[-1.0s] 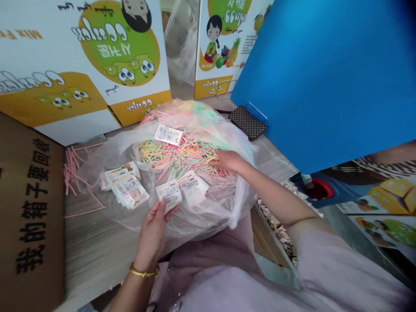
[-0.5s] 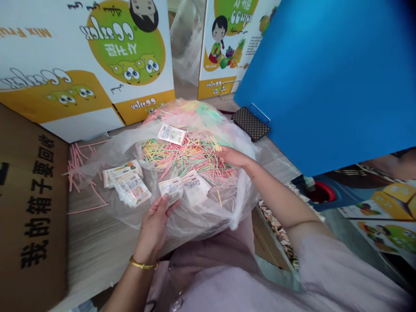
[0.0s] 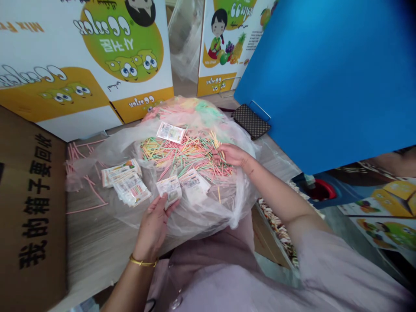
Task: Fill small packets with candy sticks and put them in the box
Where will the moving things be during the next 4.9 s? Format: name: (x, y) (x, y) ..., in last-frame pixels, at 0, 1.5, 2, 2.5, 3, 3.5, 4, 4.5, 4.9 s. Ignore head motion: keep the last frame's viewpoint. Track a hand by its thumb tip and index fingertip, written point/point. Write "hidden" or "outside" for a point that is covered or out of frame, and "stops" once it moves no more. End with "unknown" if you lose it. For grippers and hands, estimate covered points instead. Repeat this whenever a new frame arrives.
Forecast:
small printed candy packet: (169, 191) (154, 182) (165, 185) (170, 189) (174, 186) (177, 186) (181, 186) stops
bunch of colorful candy sticks: (217, 146) (210, 149) (219, 186) (214, 160) (190, 172) (195, 151) (186, 173) stops
left hand: (170, 193)/(170, 195) (155, 186)/(152, 190) (165, 190)/(160, 194) (170, 193)/(168, 196) (176, 190)/(173, 191) (173, 192)/(173, 191) (176, 193)/(180, 188) stops
right hand: (213, 152)/(216, 151) (207, 154)/(205, 150) (215, 190)/(218, 190) (212, 162)/(213, 162) (181, 177)/(180, 175) (188, 142)/(193, 163) (182, 149)/(183, 172) (180, 153)/(174, 171) (181, 154)/(181, 169)

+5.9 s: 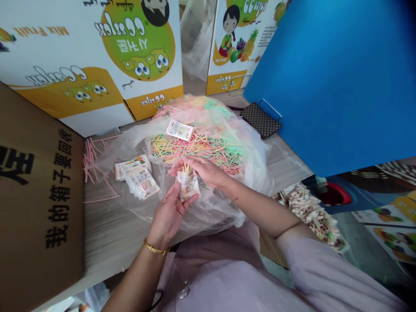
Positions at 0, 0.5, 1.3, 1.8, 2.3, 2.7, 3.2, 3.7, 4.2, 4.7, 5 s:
small printed candy packet: (188, 185) (188, 186) (188, 189) (189, 190) (183, 187) (173, 190) (139, 184) (143, 184) stops
small printed candy packet: (200, 183) (200, 183) (200, 183) (200, 183) (200, 183) (200, 183) (200, 183) (196, 180) (206, 178) (202, 172) (187, 190)
left hand: (182, 182)/(185, 177) (192, 189)/(190, 179) (186, 190)/(189, 187) (186, 190)/(189, 185) (187, 192)/(185, 185) (177, 196)/(176, 189) (158, 214)/(152, 198) (171, 207)/(159, 192) (175, 198)/(174, 183) (191, 195)/(182, 177) (185, 187)/(186, 186)
right hand: (181, 156)/(175, 170) (182, 166)/(174, 178) (191, 178)/(190, 180) (191, 178)/(191, 178) (191, 156)/(189, 148) (185, 143)/(181, 133) (135, 182)/(134, 180) (199, 175)/(205, 174) (209, 167)/(205, 165) (206, 165)/(202, 170) (220, 158)/(220, 162)

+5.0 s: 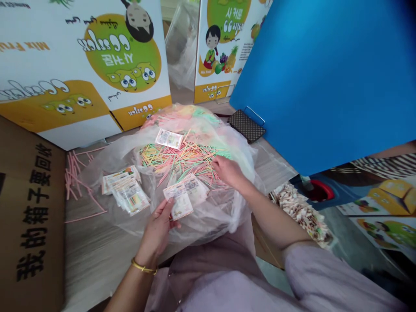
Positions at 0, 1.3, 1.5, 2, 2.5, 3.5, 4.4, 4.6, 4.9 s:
small printed candy packet: (178, 200) (177, 204) (173, 202) (175, 197) (173, 195) (171, 187) (171, 186) (171, 185) (174, 187)
bunch of colorful candy sticks: hidden hidden (215, 157) (214, 153) (208, 158) (187, 171) (189, 151) (199, 155) (206, 150)
right hand: (211, 165)/(210, 169) (206, 170)/(211, 166) (213, 164)/(214, 165) (212, 149)/(211, 154) (205, 159)/(207, 160) (191, 177)/(192, 175) (180, 157)/(176, 161) (189, 136)/(183, 144) (205, 127)/(201, 138)

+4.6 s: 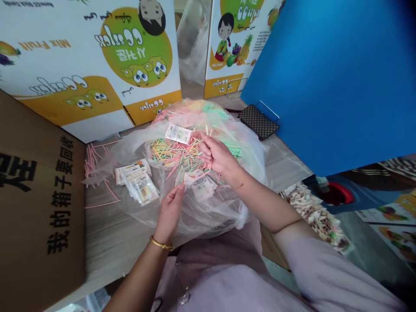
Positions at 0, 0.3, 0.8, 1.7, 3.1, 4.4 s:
small printed candy packet: (180, 178) (183, 180) (184, 178) (195, 190) (185, 185) (189, 182)
bunch of colorful candy sticks: (208, 149) (215, 145) (206, 161) (187, 179) (207, 162) (198, 168)
left hand: (185, 185)/(190, 182) (182, 184)/(186, 182) (179, 179)/(179, 175) (190, 191)/(195, 192) (181, 186)/(185, 181) (185, 187)/(189, 184)
right hand: (199, 130)/(192, 138) (215, 120)/(211, 132) (212, 133)/(207, 145) (182, 190)/(187, 186) (199, 142)/(202, 149) (192, 157)/(188, 175)

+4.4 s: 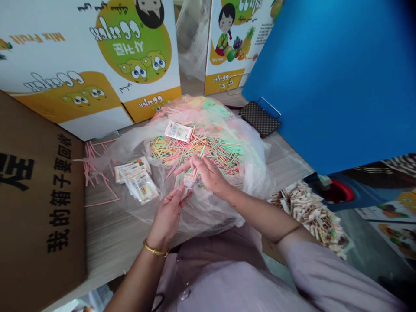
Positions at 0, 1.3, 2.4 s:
left hand: (185, 186)/(188, 183) (188, 187)/(191, 178) (192, 194)/(192, 185)
right hand: (192, 156)/(187, 174) (182, 165)/(173, 167) (182, 174)/(171, 172)

